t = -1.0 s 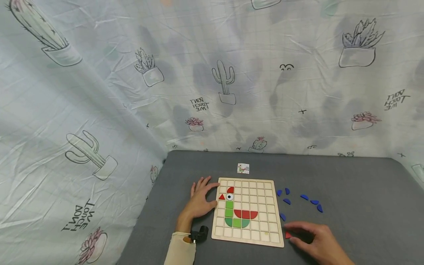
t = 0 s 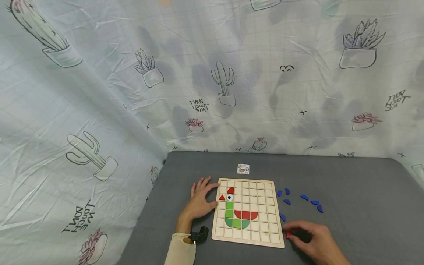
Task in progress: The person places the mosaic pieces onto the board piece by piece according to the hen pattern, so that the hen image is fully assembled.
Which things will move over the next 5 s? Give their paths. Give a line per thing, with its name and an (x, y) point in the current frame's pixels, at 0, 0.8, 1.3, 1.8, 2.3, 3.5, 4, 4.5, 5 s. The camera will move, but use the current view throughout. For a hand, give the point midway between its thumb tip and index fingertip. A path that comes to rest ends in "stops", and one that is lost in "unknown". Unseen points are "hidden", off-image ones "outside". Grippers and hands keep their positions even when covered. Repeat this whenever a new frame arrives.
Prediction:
red triangle mosaic piece: (288, 236) (256, 229) (238, 232) stops
right hand: (285, 236) (254, 231) (235, 234) (231, 238) (231, 238) (290, 224) (321, 214) (317, 209) (316, 208)

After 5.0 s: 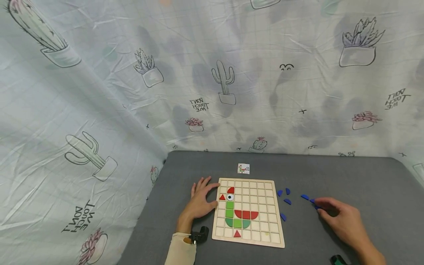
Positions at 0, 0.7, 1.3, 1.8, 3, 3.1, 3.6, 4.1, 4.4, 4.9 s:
blue semicircle mosaic piece: (317, 207) (289, 200) (258, 204) (254, 207) stops
blue semicircle mosaic piece: (313, 201) (313, 201) (313, 201) (313, 201) (313, 201) (313, 201) (313, 201) (313, 201) (313, 201) (300, 197)
right hand: (316, 207) (288, 201) (255, 206) (250, 209) (279, 208) (290, 207) (321, 200) (312, 201) (312, 202) (301, 199)

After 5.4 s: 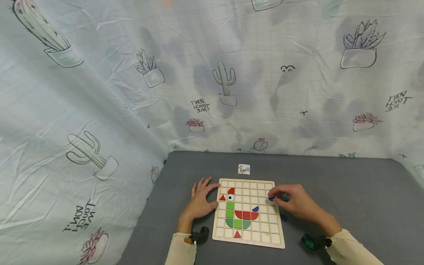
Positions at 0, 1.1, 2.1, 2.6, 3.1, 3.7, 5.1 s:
blue semicircle mosaic piece: (272, 199) (260, 202) stops
blue semicircle mosaic piece: (305, 198) (305, 198) (305, 198) (305, 198) (305, 198) (300, 193) (263, 209)
right hand: (270, 201) (258, 205) (301, 207) (319, 210) (306, 202) (298, 192) (259, 212)

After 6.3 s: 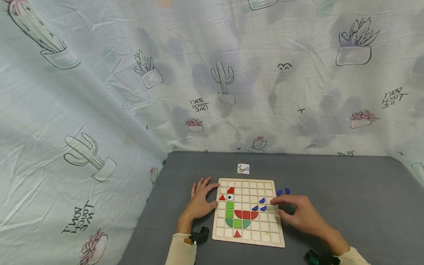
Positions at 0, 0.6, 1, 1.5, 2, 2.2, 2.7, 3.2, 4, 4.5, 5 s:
blue semicircle mosaic piece: (283, 216) (283, 216) (283, 216) (282, 215) (283, 217) (284, 219) (284, 219) (279, 210) (265, 217) stops
right hand: (273, 209) (303, 209) (292, 212) (279, 216) (279, 219) (283, 221) (282, 221) (278, 213) (260, 221) stops

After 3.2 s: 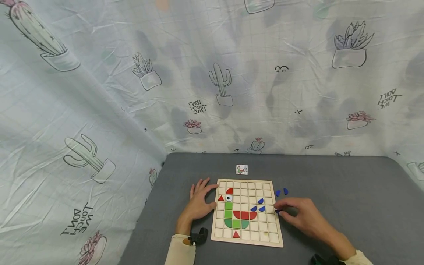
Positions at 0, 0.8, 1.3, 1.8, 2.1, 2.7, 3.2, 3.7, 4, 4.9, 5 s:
blue semicircle mosaic piece: (278, 211) (263, 218) stops
right hand: (276, 213) (259, 221) (257, 222) (258, 222) (265, 217) (287, 199) (284, 191) (284, 193) (288, 195) (283, 192) (281, 192)

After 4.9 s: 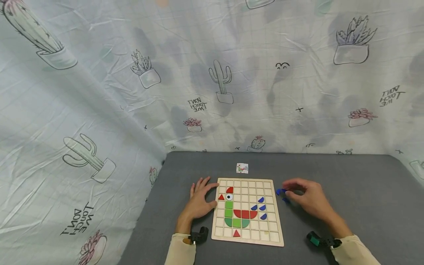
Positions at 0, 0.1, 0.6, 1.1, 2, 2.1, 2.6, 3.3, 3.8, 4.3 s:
blue semicircle mosaic piece: (283, 191) (281, 191) (273, 195) (269, 199) stops
right hand: (284, 191) (282, 191) (272, 196) (267, 199) (273, 198) (277, 198) (286, 201) (287, 200) (286, 196) (281, 197)

